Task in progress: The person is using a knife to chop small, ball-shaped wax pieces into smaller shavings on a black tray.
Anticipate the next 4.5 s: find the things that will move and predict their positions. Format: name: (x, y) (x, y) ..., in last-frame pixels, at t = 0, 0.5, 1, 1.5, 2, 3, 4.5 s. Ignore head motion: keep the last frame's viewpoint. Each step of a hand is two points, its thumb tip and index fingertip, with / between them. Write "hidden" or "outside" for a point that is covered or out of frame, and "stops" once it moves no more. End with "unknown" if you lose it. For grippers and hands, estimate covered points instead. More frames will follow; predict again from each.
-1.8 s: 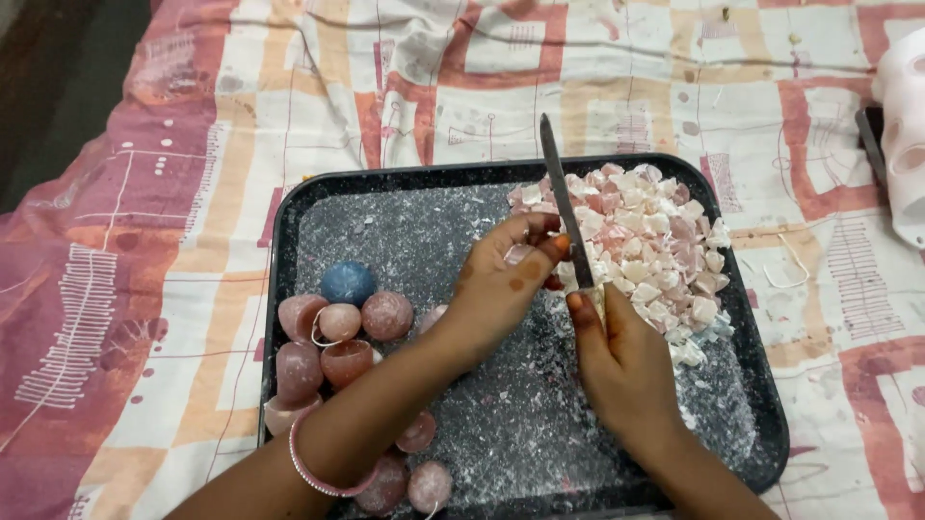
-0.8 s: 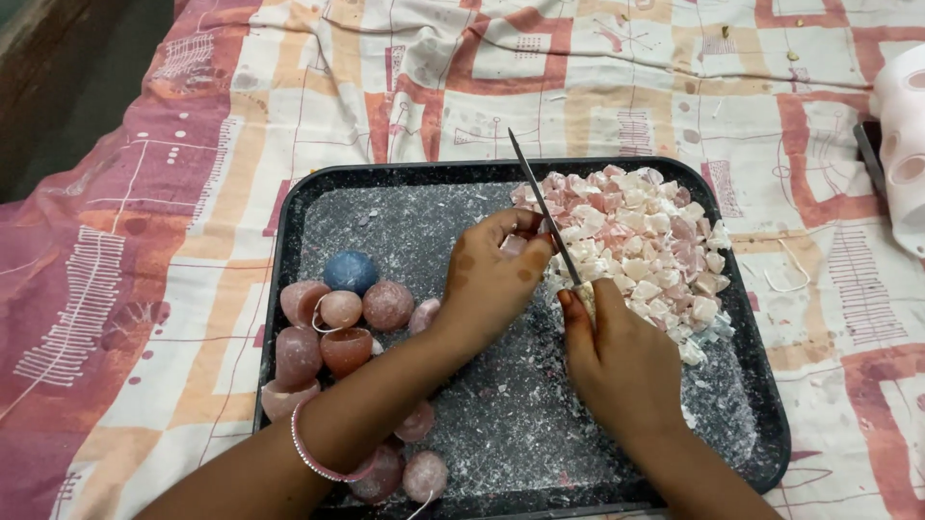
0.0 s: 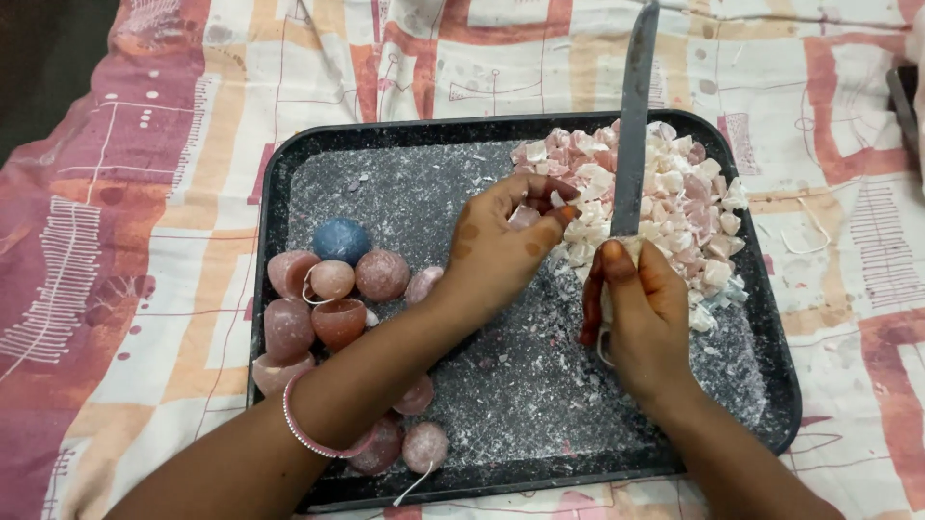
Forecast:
knife with a pale handle: (627, 195) (616, 195) (651, 189) (656, 192) (674, 178) (662, 187) (659, 187)
left hand: (567, 218)/(567, 205) (564, 222)/(567, 206) (578, 234)/(587, 228) (575, 225)/(589, 217) (579, 240)/(580, 240) (578, 233)/(569, 236) (560, 203)/(568, 214)
right hand: (614, 252)/(594, 278) (588, 260)/(580, 271) (591, 255)/(603, 249) (604, 244)/(606, 251) (622, 229)/(617, 233) (607, 241)/(603, 239) (600, 238)/(606, 242)

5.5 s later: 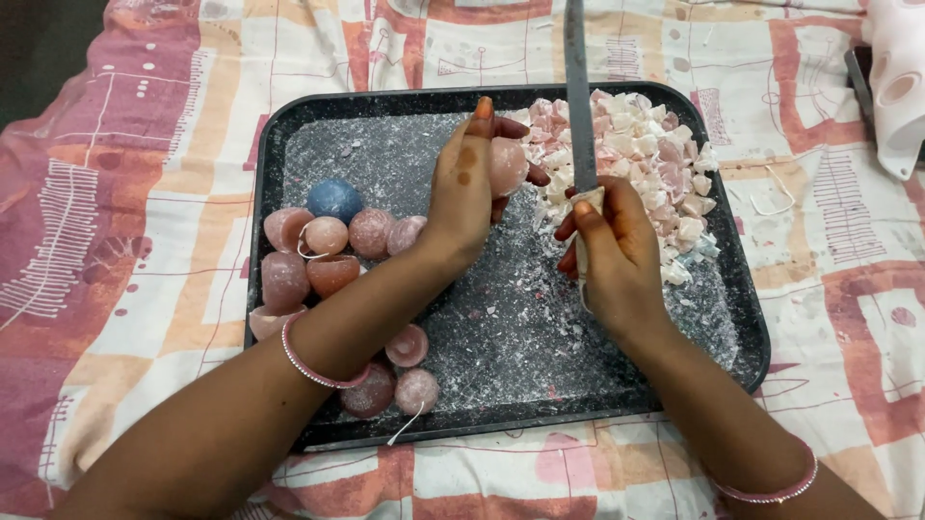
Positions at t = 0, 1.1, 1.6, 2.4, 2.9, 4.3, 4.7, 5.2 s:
knife with a pale handle: (582, 152) (581, 155) (589, 166) (588, 156) (574, 173) (578, 187) (565, 195) (571, 202)
pink rounded wax piece: (504, 166) (522, 164) (538, 163) (537, 190) (545, 193) (557, 224) (540, 228) (548, 231)
left hand: (480, 104)/(520, 133) (490, 124)/(530, 123) (530, 133)/(545, 134) (521, 186)/(544, 127) (568, 199)/(563, 150) (571, 256)/(584, 167) (565, 149)/(575, 151) (551, 126)/(552, 173)
right hand: (585, 203)/(572, 197) (587, 205)/(579, 179) (599, 201)/(582, 186) (549, 224)/(596, 174) (546, 239)/(586, 215) (543, 258)/(588, 230) (518, 265)/(572, 221) (527, 268)/(580, 227)

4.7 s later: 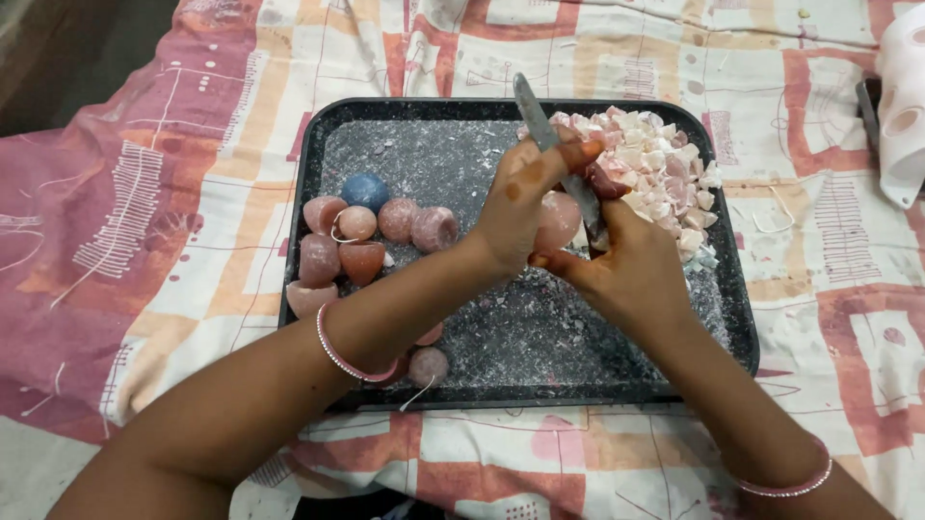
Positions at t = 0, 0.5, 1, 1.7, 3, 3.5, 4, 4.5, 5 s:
knife with a pale handle: (581, 195) (586, 201) (582, 214) (584, 210) (569, 206) (568, 192) (605, 146) (608, 148) (683, 148)
pink rounded wax piece: (556, 221) (564, 224) (558, 228) (560, 224) (555, 221) (560, 211) (599, 177) (601, 185) (587, 179)
left hand: (584, 150)/(593, 153) (572, 128)/(570, 172) (546, 115)/(556, 163) (537, 113)/(549, 174) (529, 115)/(544, 165) (539, 121)/(554, 169) (629, 179)/(605, 145) (615, 197)/(636, 168) (591, 181)/(615, 141)
right hand: (534, 256)/(586, 220) (542, 259)/(593, 227) (539, 262)/(583, 204) (545, 260)/(587, 234) (546, 240)/(565, 233) (566, 224)/(555, 240) (598, 208)/(626, 199) (593, 215)/(595, 213) (719, 163)/(665, 209)

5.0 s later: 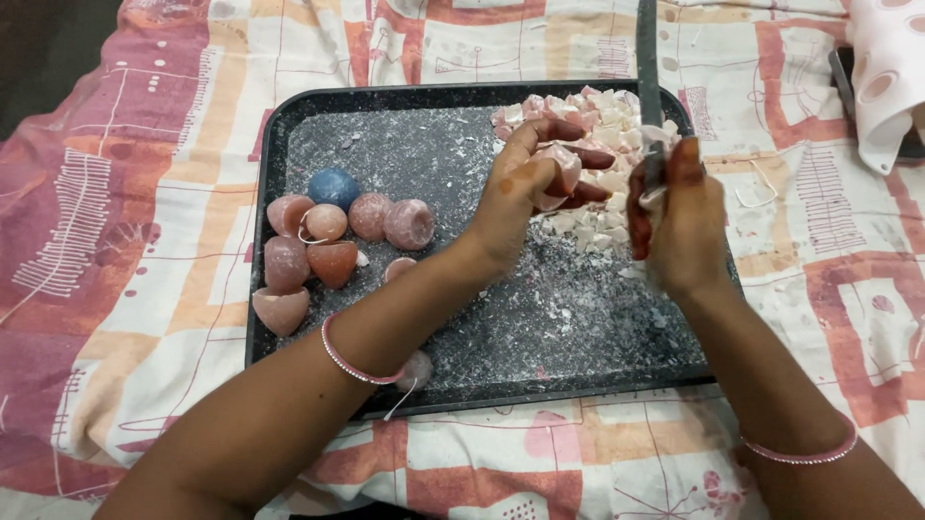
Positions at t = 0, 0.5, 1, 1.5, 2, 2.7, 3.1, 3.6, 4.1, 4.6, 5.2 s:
knife with a pale handle: (652, 137) (657, 126) (665, 128) (618, 172) (613, 170) (564, 179) (557, 186) (561, 190) (559, 195) (548, 178) (571, 164)
pink rounded wax piece: (558, 173) (580, 184) (582, 177) (587, 198) (592, 201) (560, 226) (552, 229) (554, 233) (552, 230) (558, 212) (574, 186)
left hand: (562, 176)/(584, 134) (582, 205)/(604, 101) (638, 200)/(595, 134) (637, 211)/(624, 149) (629, 216)/(625, 149) (573, 150)/(601, 183) (538, 129)/(547, 193) (535, 135)/(561, 202) (542, 129)/(550, 197) (548, 127)/(569, 172) (599, 187)/(610, 158)
right hand: (689, 151)/(638, 200) (650, 138)/(663, 194) (657, 160)/(654, 185) (608, 221)/(637, 164) (590, 230)/(631, 206) (541, 267)/(578, 199) (537, 262)/(575, 224) (540, 266)/(575, 238) (534, 265)/(576, 246) (541, 237)/(560, 224) (562, 236)/(596, 216)

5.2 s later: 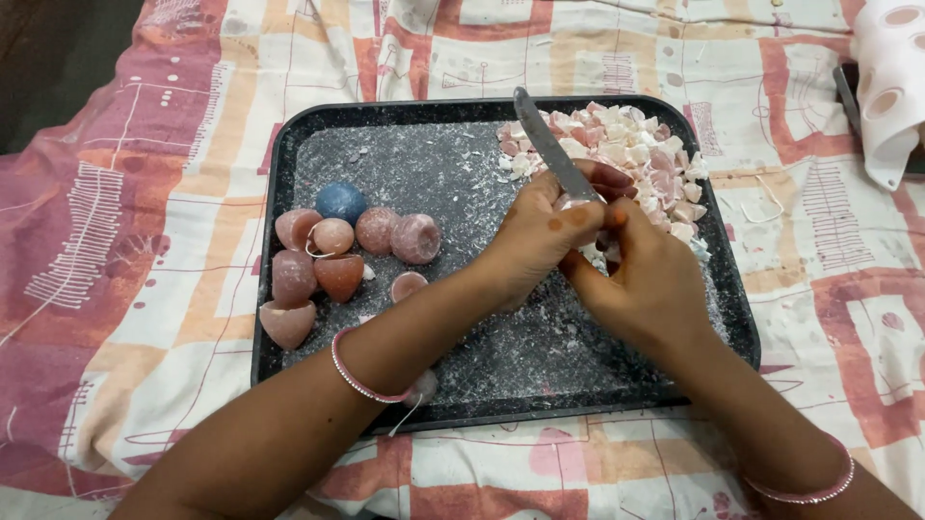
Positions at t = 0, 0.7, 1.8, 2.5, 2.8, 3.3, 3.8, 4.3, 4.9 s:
knife with a pale handle: (575, 185) (587, 183) (694, 172) (638, 176) (656, 165) (525, 266) (534, 250) (506, 265) (511, 272)
pink rounded wax piece: (578, 207) (592, 197) (608, 208) (580, 182) (580, 179) (534, 219) (494, 255) (479, 251) (493, 262)
pink wax half shell: hidden hidden (655, 198) (591, 228) (603, 286) stops
left hand: (603, 208)/(614, 179) (589, 214)/(615, 156) (606, 176)/(623, 187) (567, 190)/(596, 158) (578, 195)/(597, 148) (490, 247)/(490, 215) (497, 279)/(482, 249) (488, 263)/(469, 257) (566, 149)/(494, 137)
right hand: (567, 255)/(600, 236) (589, 243)/(596, 214) (668, 190)/(641, 226) (678, 177)/(605, 204) (683, 191)/(640, 214) (533, 290)/(529, 283) (552, 295)/(548, 233) (526, 312)/(532, 281) (524, 318)/(543, 308)

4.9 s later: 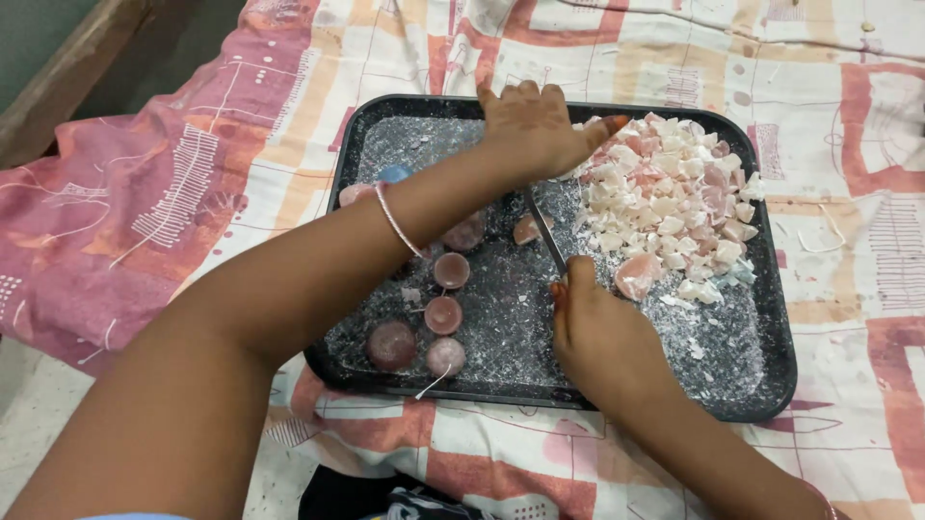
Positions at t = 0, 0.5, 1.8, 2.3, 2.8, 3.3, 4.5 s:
knife with a pale handle: (549, 241) (551, 244) (541, 258) (532, 256) (534, 255) (536, 234) (561, 226)
left hand: (625, 119)/(552, 104) (620, 129)/(533, 101) unknown
right hand: (556, 289)/(577, 282) (560, 294)/(579, 283) (548, 296)/(571, 292) (540, 292)/(564, 299) (541, 292)/(560, 299) (544, 278)/(566, 282) (558, 268)/(577, 275)

